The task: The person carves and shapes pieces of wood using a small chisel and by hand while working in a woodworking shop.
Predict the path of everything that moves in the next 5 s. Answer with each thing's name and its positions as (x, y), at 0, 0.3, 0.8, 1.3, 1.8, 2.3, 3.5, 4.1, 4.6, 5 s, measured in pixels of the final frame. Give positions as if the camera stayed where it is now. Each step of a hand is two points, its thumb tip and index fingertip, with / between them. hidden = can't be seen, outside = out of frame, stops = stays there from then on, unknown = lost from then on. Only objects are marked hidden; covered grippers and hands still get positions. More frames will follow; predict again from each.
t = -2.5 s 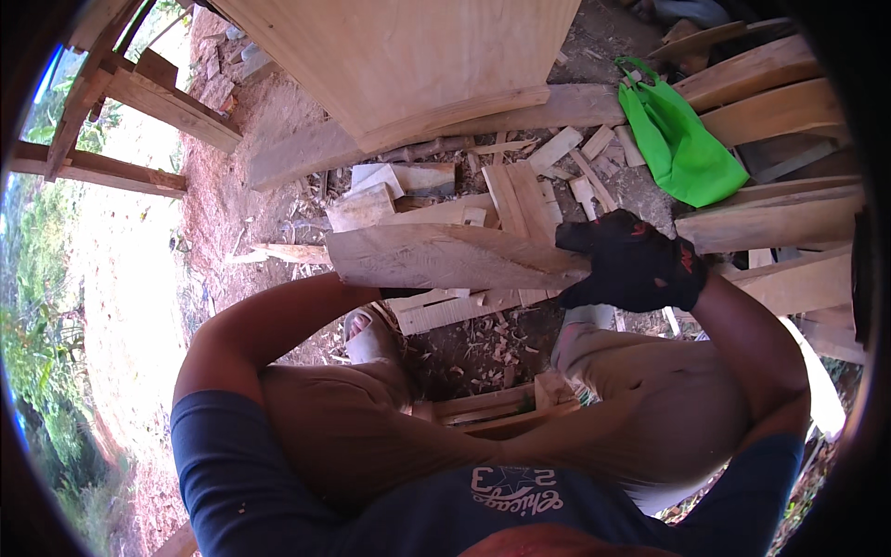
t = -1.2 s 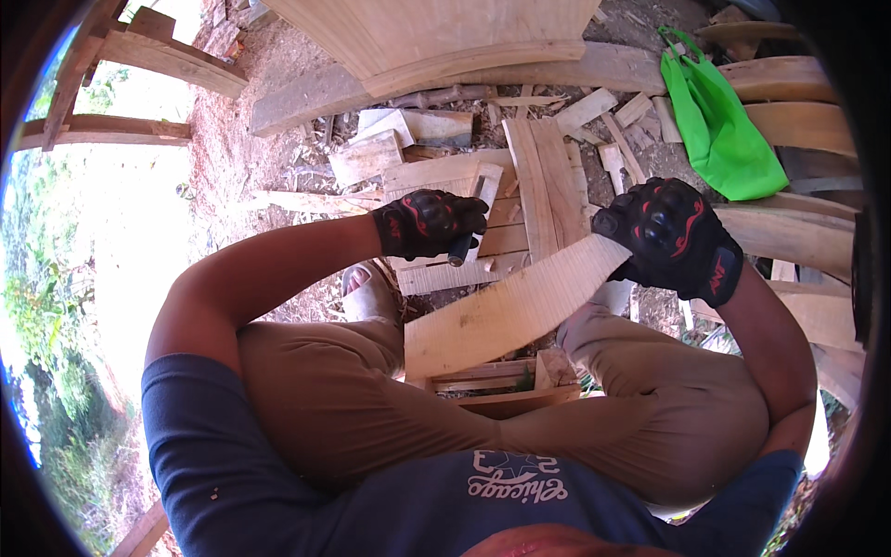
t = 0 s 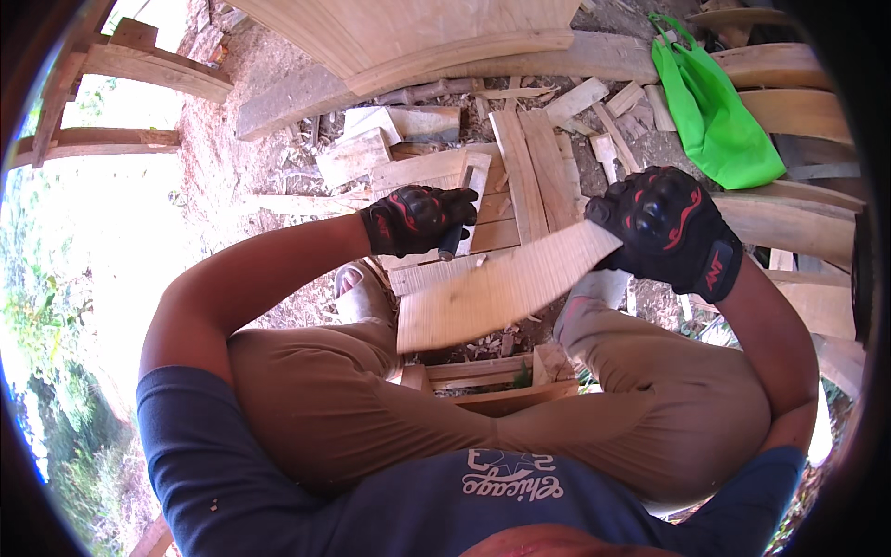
curved wooden piece: (504, 288) (507, 280) (497, 308) (510, 274) (582, 172) (517, 144) (476, 287) (482, 256) (456, 147) (427, 159)
small chisel: (457, 223) (456, 220) (456, 220) (454, 211) (449, 217) (440, 231) (440, 233) (433, 233) (424, 208) hidden
left hand: (456, 233)/(472, 215) (452, 227)/(468, 214) (458, 222)/(467, 210) (448, 224)/(462, 208) (445, 226)/(455, 209) (448, 241)/(456, 225) (462, 243)/(458, 233) (455, 232)/(448, 237) (465, 210)/(451, 215) (459, 189)/(461, 194)
right hand: (596, 243)/(611, 215) (607, 233)/(608, 214) (596, 231)/(607, 222) (598, 227)/(610, 211) (646, 190)/(666, 176) (583, 170)/(600, 168) (598, 286)/(598, 233) (590, 256)/(598, 214) (589, 224)/(596, 189) (577, 223)/(581, 186)

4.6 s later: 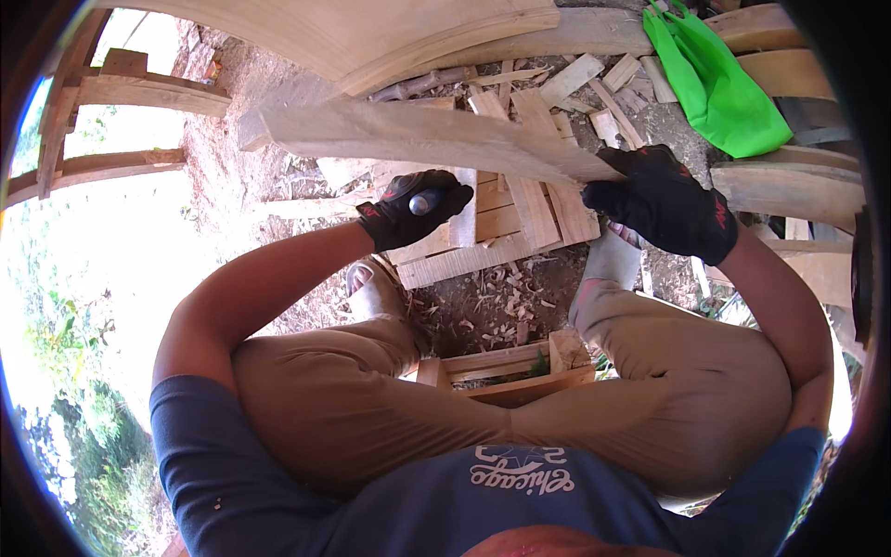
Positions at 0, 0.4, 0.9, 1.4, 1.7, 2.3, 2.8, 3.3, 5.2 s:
curved wooden piece: (445, 136) (411, 151) (438, 168) (467, 177) (514, 118) (527, 172) (530, 172) (524, 172) (423, 125)
small chisel: (426, 201) hidden hidden hidden (410, 182) (390, 173) (398, 175) (406, 166) (406, 169)
left hand: (467, 199)/(454, 205) (459, 179)/(463, 183) (455, 184)/(451, 192) (455, 179)/(451, 193) (455, 184)/(457, 190) (434, 181)/(448, 180) (439, 182)/(448, 187) (448, 182)/(451, 183) (448, 185)/(453, 188)
right hand: (588, 203)/(595, 166) (571, 202)/(575, 163) (560, 207)/(578, 170) (564, 193)/(587, 170) (578, 167)/(612, 181) (588, 195)/(611, 195) (587, 196)/(616, 198) (585, 195)/(613, 198) (567, 190)/(592, 173)

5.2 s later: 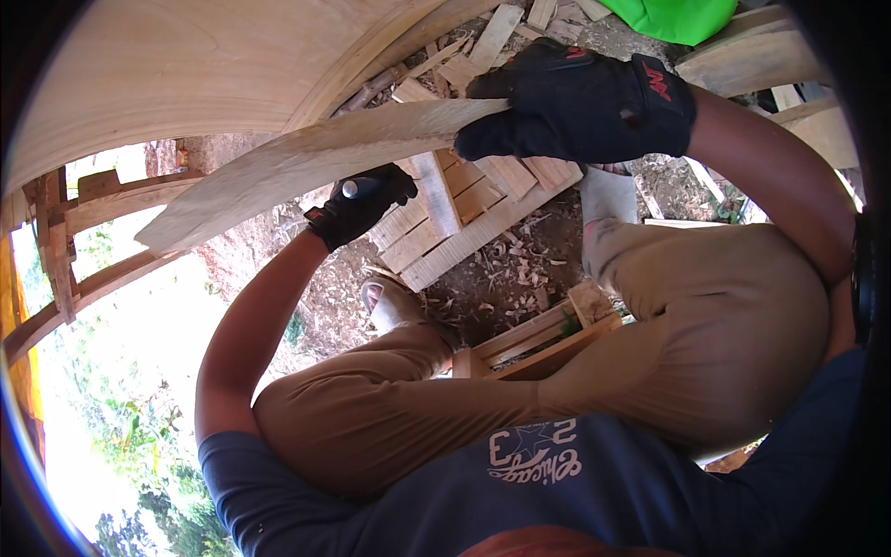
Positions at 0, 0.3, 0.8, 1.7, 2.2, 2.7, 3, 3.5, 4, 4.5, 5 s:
curved wooden piece: (320, 155) (289, 178) (285, 163) (336, 152) (401, 153) (458, 137) (469, 145) (467, 144) (468, 142) (469, 142) (405, 98)
small chisel: (363, 187) hidden hidden (360, 181) (363, 181) (365, 180) (351, 188) (344, 182) (348, 186) (348, 185) (355, 181)
left hand: (406, 186)/(414, 187) (399, 186)/(404, 193) (402, 178)/(411, 189) (408, 178)/(419, 185) (407, 177)/(415, 186) (397, 183)/(406, 176) (378, 184)/(390, 175) (369, 179)/(379, 174) (376, 184)/(387, 177) (377, 182)/(389, 178) (393, 179)/(405, 177)
right hand: (472, 151)/(510, 121) (470, 163)/(494, 121) (475, 157)/(490, 121) (495, 145)/(495, 113) (498, 141)/(526, 113) (530, 133)/(569, 124) (537, 145)/(565, 135) (538, 143)/(571, 135) (535, 140)/(579, 129) (539, 142)/(577, 133) (501, 135)/(531, 112)

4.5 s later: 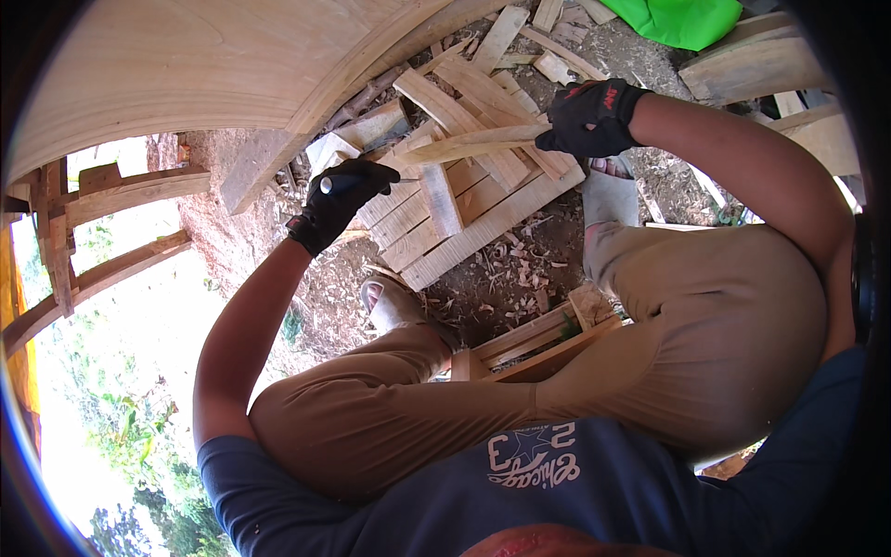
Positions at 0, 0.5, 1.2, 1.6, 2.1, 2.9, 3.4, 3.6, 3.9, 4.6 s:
curved wooden piece: (473, 142) (410, 95) (334, 132) (296, 119) (396, 159) (468, 149) (472, 150) (468, 147) stops
small chisel: (351, 182) (358, 178) (368, 172) (370, 169) (386, 191) (411, 225) (410, 228) (388, 201) (383, 201) (380, 192)
left hand: (380, 180)/(392, 176) (396, 177)/(408, 175) (405, 176)/(412, 176) (405, 174)/(412, 180) (406, 172)/(414, 175) (430, 219)/(425, 212) (426, 220)/(422, 206) (410, 201)/(404, 186) (409, 205)/(404, 188) (410, 198)/(407, 180)
right hand: (543, 143)/(581, 135) (506, 134)/(536, 113) (503, 141)/(514, 99) (502, 139)/(505, 91) (515, 144)/(516, 105) (546, 151)/(575, 143) (544, 150)/(583, 146) (540, 147)/(584, 147) (538, 144)/(586, 137) (540, 144)/(587, 139)

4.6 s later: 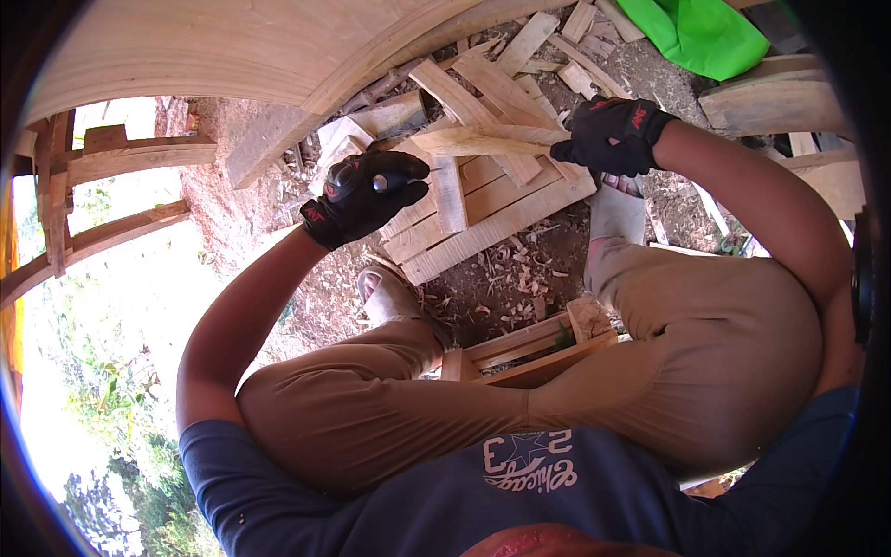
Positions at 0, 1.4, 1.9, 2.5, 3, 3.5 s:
curved wooden piece: (487, 141) (423, 126) (393, 129) (284, 77) (386, 125) (486, 134)
small chisel: (393, 181) (422, 176) (405, 161) (393, 157) (401, 159) (393, 164)
left hand: (423, 191)/(421, 172) (436, 181)/(444, 173) (428, 167)/(428, 165) (415, 157)/(424, 158) (418, 157)/(427, 162) (422, 175)/(423, 168)
right hand: (558, 152)/(605, 153) (547, 140)/(564, 108) (550, 144)/(549, 97) (534, 135)/(568, 115) (543, 148)/(560, 122) (568, 149)/(608, 148)

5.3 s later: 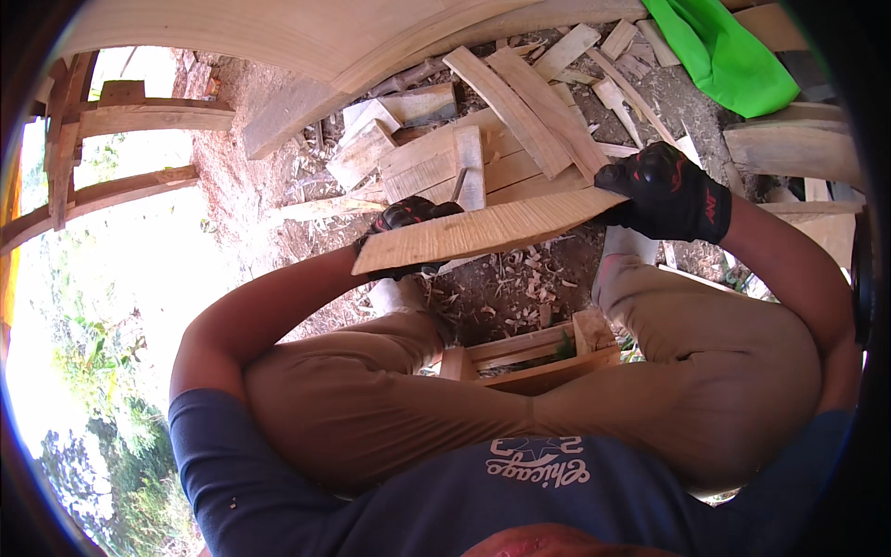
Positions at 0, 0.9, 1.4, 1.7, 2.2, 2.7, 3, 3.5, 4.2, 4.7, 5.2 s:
curved wooden piece: (487, 230) (533, 141) (524, 118) (511, 106) (513, 83) (498, 67) (509, 69) (520, 80) stops
small chisel: (457, 189) (434, 245) (444, 259) (437, 229) (431, 214) (444, 208) (446, 195) (426, 167) (438, 140) (438, 144) (444, 136)
small rectangular wood block: (471, 167) (471, 167) (446, 160) (438, 131) (428, 118) (425, 114) (427, 106) (432, 105) (434, 90) stops
left hand: (437, 216)/(460, 219) (447, 266)/(438, 260) (447, 282)/(440, 278) (445, 258)/(438, 249) (445, 236)/(434, 231) (457, 236)/(445, 230) (460, 216)/(449, 210) (437, 166)/(436, 155) (442, 145)/(449, 128) (445, 142)/(446, 133) (451, 132)/(449, 129)
right hand: (608, 219)/(611, 182) (603, 171)/(630, 182) (580, 155)/(620, 180) (566, 142)/(610, 168) (569, 131)/(594, 145) (554, 106)/(592, 131) (565, 111)/(598, 138) (574, 121)/(604, 146) (575, 127)/(610, 152) (579, 136)/(604, 146) (576, 127)/(607, 150)

